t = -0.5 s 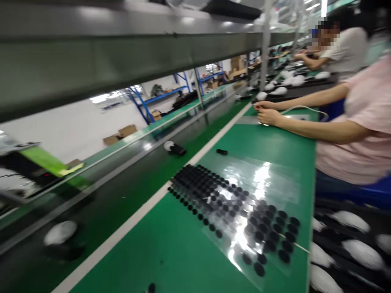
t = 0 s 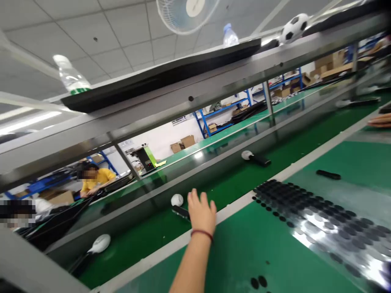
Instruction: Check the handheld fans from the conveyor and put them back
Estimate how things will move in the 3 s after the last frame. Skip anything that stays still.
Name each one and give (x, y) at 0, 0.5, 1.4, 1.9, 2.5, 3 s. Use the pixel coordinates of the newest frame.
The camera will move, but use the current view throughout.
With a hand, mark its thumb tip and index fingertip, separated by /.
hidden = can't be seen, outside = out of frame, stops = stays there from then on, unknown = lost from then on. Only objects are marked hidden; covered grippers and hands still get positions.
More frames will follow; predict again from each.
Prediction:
handheld fan with white head and black handle: (180, 208) (193, 205) (230, 254) (222, 250) (222, 250) (224, 252)
left hand: (216, 206)/(210, 197) (193, 206)/(196, 204) (227, 247)/(238, 249) (216, 242)/(232, 252) (215, 241)/(230, 249) (218, 242)/(230, 247)

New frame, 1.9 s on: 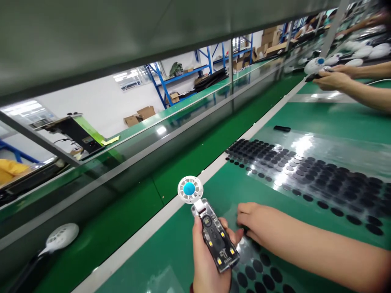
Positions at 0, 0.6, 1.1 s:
left hand: (198, 216)/(220, 223) (198, 216)/(216, 219) (200, 215)/(213, 216)

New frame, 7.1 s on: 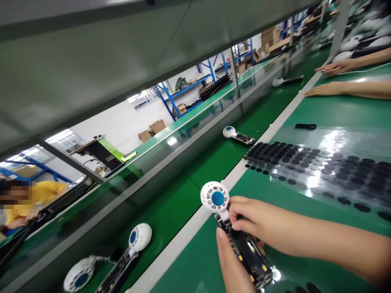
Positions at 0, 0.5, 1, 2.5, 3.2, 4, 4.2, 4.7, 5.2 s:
handheld fan with white head and black handle: (233, 234) (235, 227) (235, 228) (216, 170) (227, 149) stops
handheld fan with white head and black handle: (126, 260) (126, 260) (126, 260) (173, 209) (206, 225) (222, 239) (224, 238) (227, 238) (229, 234)
left hand: (219, 226)/(238, 221) (217, 224)/(240, 231) (219, 226)/(226, 224) (184, 218)/(178, 207) (203, 213)/(217, 221) (212, 231)/(221, 225) (213, 231)/(218, 223) (216, 228)/(219, 218) (217, 228)/(218, 218)
right hand: (234, 222)/(238, 231) (239, 225)/(242, 232) (237, 227)/(238, 234) (214, 165)/(214, 165) (228, 198)/(226, 199) outside outside (237, 227)/(243, 237) (234, 225)/(234, 232)

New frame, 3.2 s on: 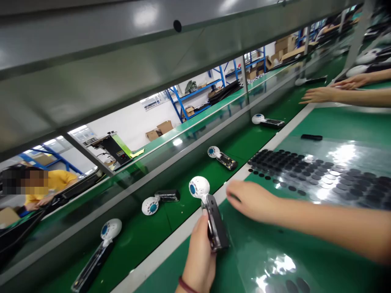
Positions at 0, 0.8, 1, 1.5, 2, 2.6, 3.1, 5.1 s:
handheld fan with white head and black handle: (210, 212) (222, 227) (224, 226) (226, 224) (228, 222) (229, 222) (229, 225) (199, 176)
handheld fan with white head and black handle: (99, 252) (99, 252) (99, 252) (99, 252) (99, 252) (99, 252) (99, 252) (243, 261)
left hand: (206, 208)/(218, 217) (212, 225)/(221, 222) (214, 225)/(219, 220) (217, 222)/(220, 215) (217, 223)/(219, 215) (218, 223)/(220, 216) (217, 224)/(218, 219) (213, 226)/(250, 246)
right hand: (229, 198)/(228, 198) outside outside (236, 222)/(241, 231) (233, 221)/(233, 226) (231, 221)/(232, 227) (229, 228)/(221, 203) (294, 282)/(279, 280)

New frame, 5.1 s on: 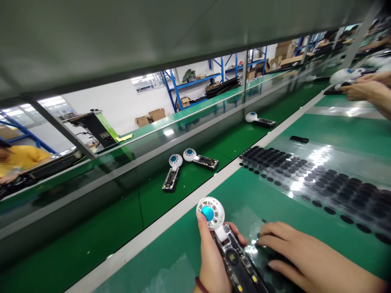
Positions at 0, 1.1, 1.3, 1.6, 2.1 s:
handheld fan with white head and black handle: (229, 247) (237, 246) (238, 246) (236, 243) (236, 240)
right hand: (272, 265)/(258, 263) (265, 259)/(273, 271) (249, 244)/(252, 256) (246, 244)/(246, 254) (249, 248)/(247, 256)

